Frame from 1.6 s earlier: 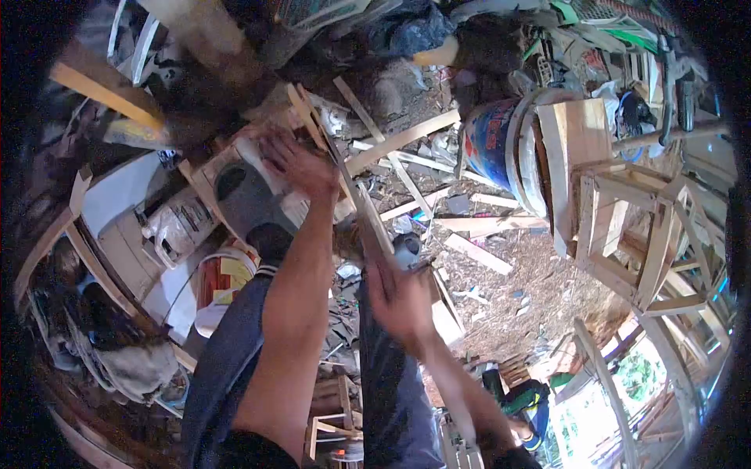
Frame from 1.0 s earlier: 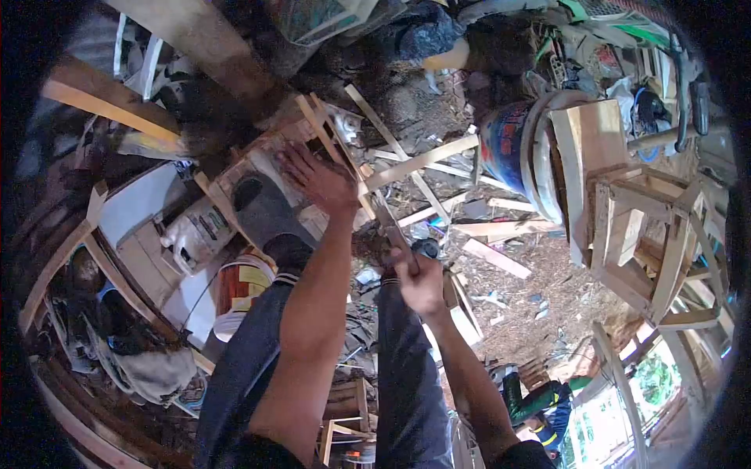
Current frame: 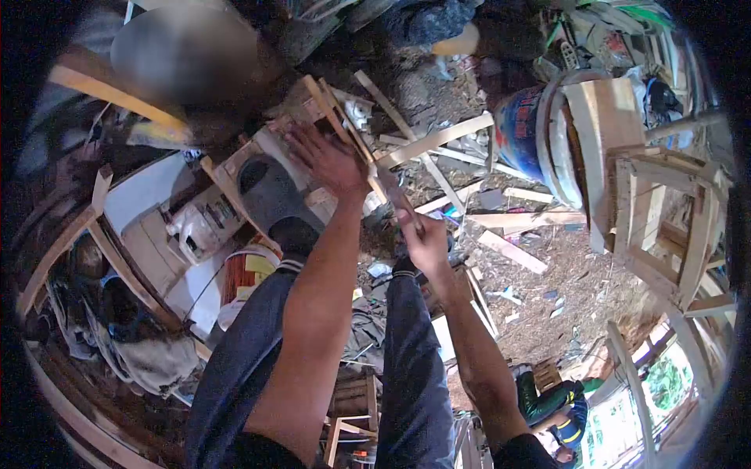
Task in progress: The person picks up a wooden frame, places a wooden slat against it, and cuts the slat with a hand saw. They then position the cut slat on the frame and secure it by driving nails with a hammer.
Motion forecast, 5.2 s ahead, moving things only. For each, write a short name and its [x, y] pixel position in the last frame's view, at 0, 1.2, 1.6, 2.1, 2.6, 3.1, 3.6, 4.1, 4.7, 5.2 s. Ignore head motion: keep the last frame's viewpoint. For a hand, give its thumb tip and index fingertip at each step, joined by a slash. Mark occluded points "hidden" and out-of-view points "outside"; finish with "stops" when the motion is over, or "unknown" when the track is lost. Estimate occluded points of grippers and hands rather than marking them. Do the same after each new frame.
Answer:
hand saw with wooden handle: [387, 182] [402, 201] [395, 203] [419, 233] [392, 228] [370, 182] [368, 159] [411, 223] [385, 231] [401, 189]
long pale wooden slat: [397, 156] [392, 154] [389, 159] [387, 159] [385, 157] [382, 155] [387, 158] [389, 158] [382, 161] [388, 150]
right hand: [398, 214]/[397, 220] [412, 228]/[411, 227] [411, 249]/[417, 248] [449, 295]/[453, 296] [421, 288]/[424, 306] [385, 225]/[386, 234] [394, 238]/[401, 224] [439, 271]/[439, 291] [410, 287]/[415, 306] [448, 207]/[461, 244]

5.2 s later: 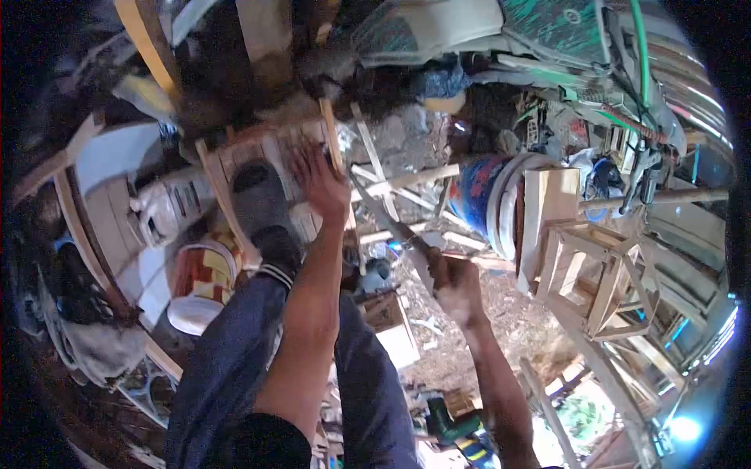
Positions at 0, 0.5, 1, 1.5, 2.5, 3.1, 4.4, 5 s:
hand saw with wooden handle: [398, 227] [366, 204] [371, 234] [375, 225] [396, 260] [381, 237] [375, 256] [401, 224]
long pale wooden slat: [378, 189] [379, 187] [372, 193] [367, 192] [370, 191] [372, 188] [374, 191] [357, 197]
right hand: [435, 249]/[432, 276] [364, 226]/[362, 241] [380, 265]/[376, 262] [388, 264]/[392, 272] [428, 307]/[422, 327] [403, 286]/[403, 300] [385, 277]/[385, 267] [407, 273]/[404, 272]

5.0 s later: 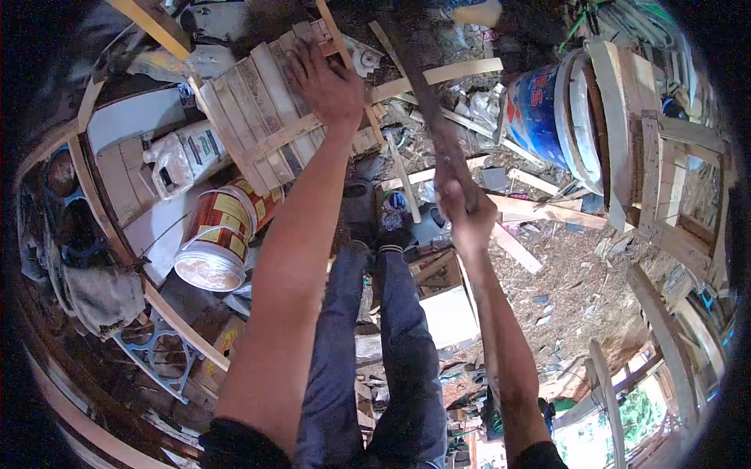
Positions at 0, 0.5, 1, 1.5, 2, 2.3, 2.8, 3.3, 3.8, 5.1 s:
hand saw with wooden handle: [432, 115] [390, 110] [403, 110] [404, 116] [463, 79] [330, 112] [342, 130] [357, 146] [381, 137] [295, 40]
long pale wooden slat: [373, 95] [345, 104] [354, 95] [343, 81] [288, 46] [275, 90] [302, 127] [338, 150] [351, 149] [292, 34]
left hand: [336, 65]/[310, 43] [339, 71]/[326, 48] [351, 102]/[359, 86] [350, 83]/[353, 67] [294, 46]/[288, 43] [270, 91]/[272, 86] [296, 153]/[285, 136] [327, 164]/[325, 144] [342, 153]/[335, 130] [259, 30]/[256, 45]
right hand: [448, 184]/[447, 189] [395, 156]/[396, 166] [400, 151]/[402, 165] [406, 157]/[403, 167] [435, 186]/[424, 195] [351, 196]/[366, 205] [359, 191]/[372, 194] [378, 205]/[384, 199] [390, 201]/[396, 205] [312, 84]/[333, 99]

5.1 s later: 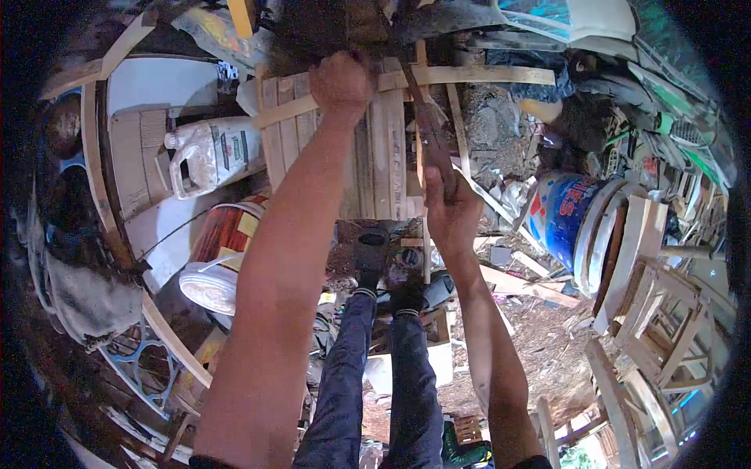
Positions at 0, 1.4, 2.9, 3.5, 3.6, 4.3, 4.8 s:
hand saw with wooden handle: [420, 106] [407, 118] [413, 162] [443, 260] [452, 264] [478, 229] [501, 238]
long pale wooden slat: [397, 80] [405, 81] [401, 79] [431, 157] [440, 170] [462, 174] [471, 174]
left hand: [365, 57]/[351, 71] [363, 53]/[355, 68] [361, 56]/[351, 55] [407, 123]/[397, 91] [409, 130]/[400, 97] [448, 118]/[436, 80] [467, 127]/[458, 84]
right hand: [428, 170]/[433, 186] [419, 189]/[426, 167] [423, 230]/[427, 225] [441, 311]/[441, 316] [448, 318]/[446, 323] [475, 287]/[461, 293] [502, 296]/[483, 303]

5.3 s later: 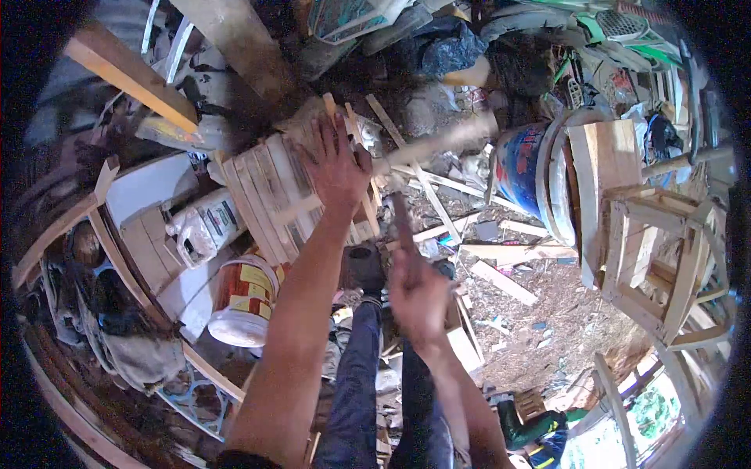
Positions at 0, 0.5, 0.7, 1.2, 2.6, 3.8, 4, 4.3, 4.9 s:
hand saw with wooden handle: [400, 213] [418, 223] [411, 247] [411, 252] [425, 287] [386, 256] [380, 244] [373, 219] [374, 240]
long pale wooden slat: [383, 165] [387, 183] [371, 204] [357, 206] [386, 186] [387, 186] [391, 185] [397, 184] [403, 170]
left hand: [363, 154]/[340, 121] [373, 193]/[368, 175] [360, 215]/[361, 199] [329, 221]/[338, 203] [369, 197]/[336, 165] [335, 161]/[302, 138] [335, 158]/[300, 134] [336, 157]/[304, 136] [336, 152]/[303, 133]
right hand: [398, 260]/[402, 265] [438, 276]/[433, 291] [430, 300]/[427, 307] [426, 310]/[423, 319] [436, 319]/[436, 322] [390, 292]/[391, 297] [392, 287]/[390, 292] [388, 283]/[388, 284] [384, 321]/[386, 322]

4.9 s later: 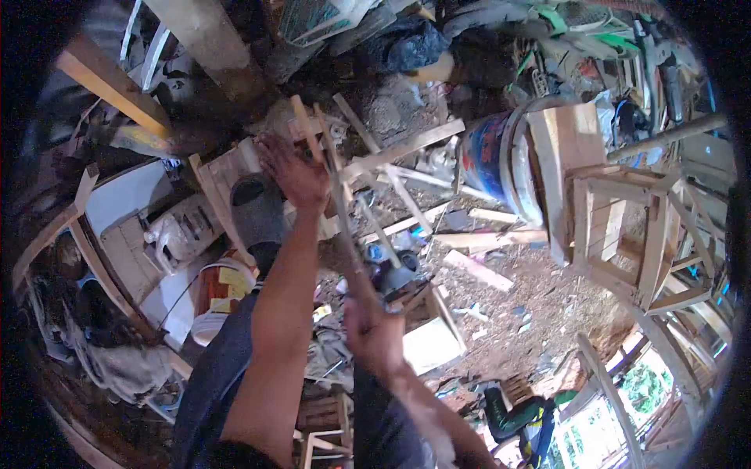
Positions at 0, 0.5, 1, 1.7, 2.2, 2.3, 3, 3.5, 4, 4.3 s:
hand saw with wooden handle: [345, 229] [348, 234] [342, 216] [364, 255] [346, 193] [352, 199] [380, 226] [316, 215] [340, 185] [334, 180]
long pale wooden slat: [370, 163] [364, 171] [360, 181] [354, 181] [360, 178] [362, 177] [363, 172] [353, 172] stops
right hand: [360, 305]/[362, 307] [355, 282]/[362, 287] [350, 249]/[359, 264] [385, 309]/[389, 331] [358, 225]/[359, 240] [363, 234]/[361, 245] [409, 254]/[413, 275] [319, 229]/[341, 258] [346, 189]/[356, 210] [334, 168]/[343, 184]

